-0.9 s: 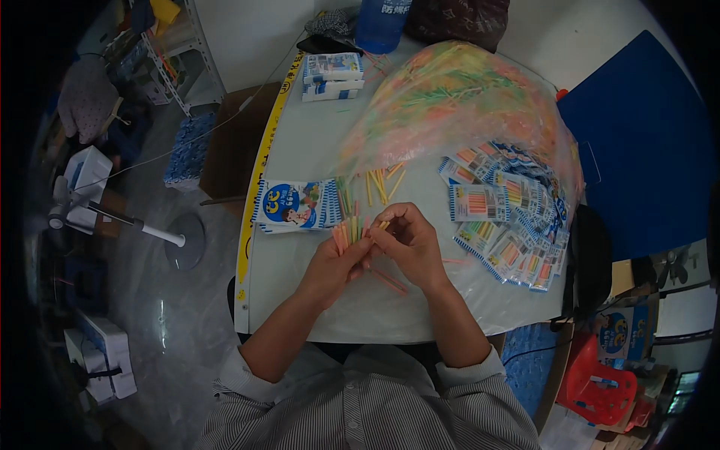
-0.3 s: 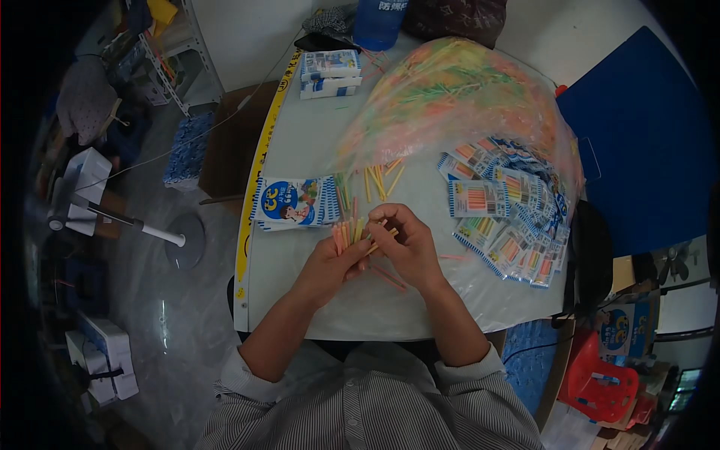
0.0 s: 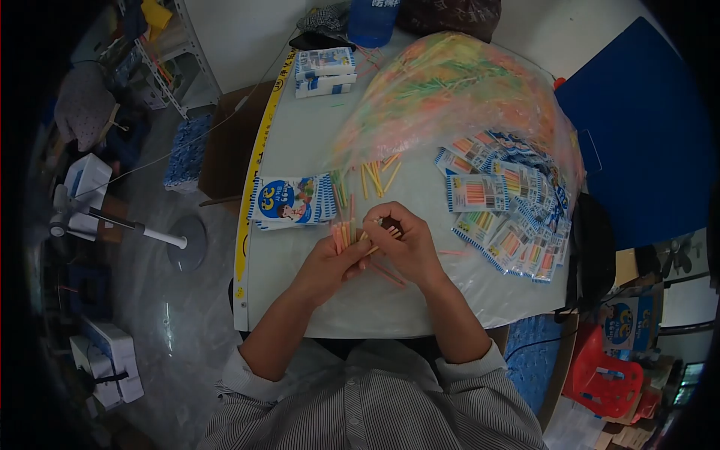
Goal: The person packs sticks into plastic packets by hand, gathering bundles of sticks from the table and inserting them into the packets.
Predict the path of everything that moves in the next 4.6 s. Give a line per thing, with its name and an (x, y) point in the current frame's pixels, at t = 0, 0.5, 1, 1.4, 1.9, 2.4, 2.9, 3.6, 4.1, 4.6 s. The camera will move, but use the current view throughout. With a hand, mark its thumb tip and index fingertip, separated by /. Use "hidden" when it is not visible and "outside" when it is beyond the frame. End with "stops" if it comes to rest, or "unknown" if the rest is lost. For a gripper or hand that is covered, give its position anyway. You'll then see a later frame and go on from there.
bundle of colored sticks: (358, 236) (362, 236) (364, 238) (366, 242) (368, 245) (363, 247) (373, 246) (355, 242) (348, 244) (323, 233)
single yellow stick: hidden hidden hidden hidden hidden hidden hidden (375, 233) (409, 212) (409, 212)
left hand: (365, 239)/(370, 246) (367, 243)/(371, 246) (367, 244)/(372, 246) (370, 247)/(376, 254) (371, 251)/(377, 258) (373, 251)/(382, 259) (376, 262)/(382, 266) (367, 245)/(378, 247) (356, 237)/(372, 238) (328, 230)/(344, 222)
right hand: (368, 227)/(367, 220) (366, 230)/(362, 221) (360, 234)/(359, 230) (359, 238)/(357, 233) (357, 240)/(354, 233) (361, 236)/(353, 228) (360, 243)/(358, 238) (386, 215)/(381, 208) (377, 215)/(358, 201) (376, 226)/(364, 203)

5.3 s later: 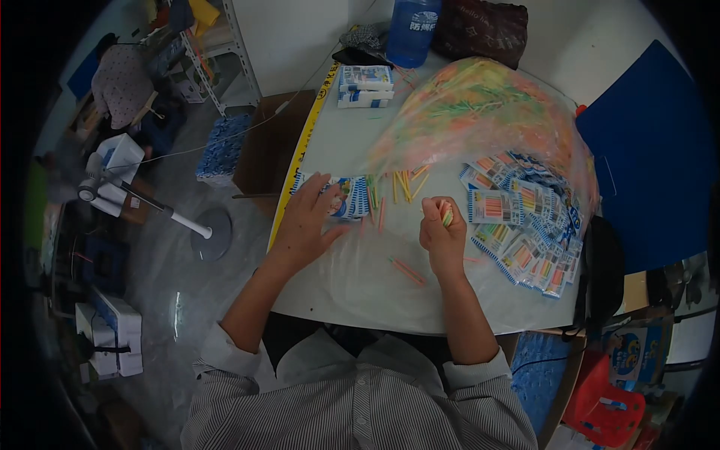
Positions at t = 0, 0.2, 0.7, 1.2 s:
bundle of colored sticks: (446, 215) (445, 212) (434, 217) (469, 212)
blue printed plastic packet: (335, 196) (334, 195) (332, 194) (340, 182)
left hand: (339, 218)/(340, 194) (331, 214)/(341, 199) (334, 213)/(337, 205) (328, 190)/(323, 181)
right hand: (431, 199)/(426, 207) (428, 199)/(425, 207) (417, 207)/(416, 213) (456, 195)/(447, 203)

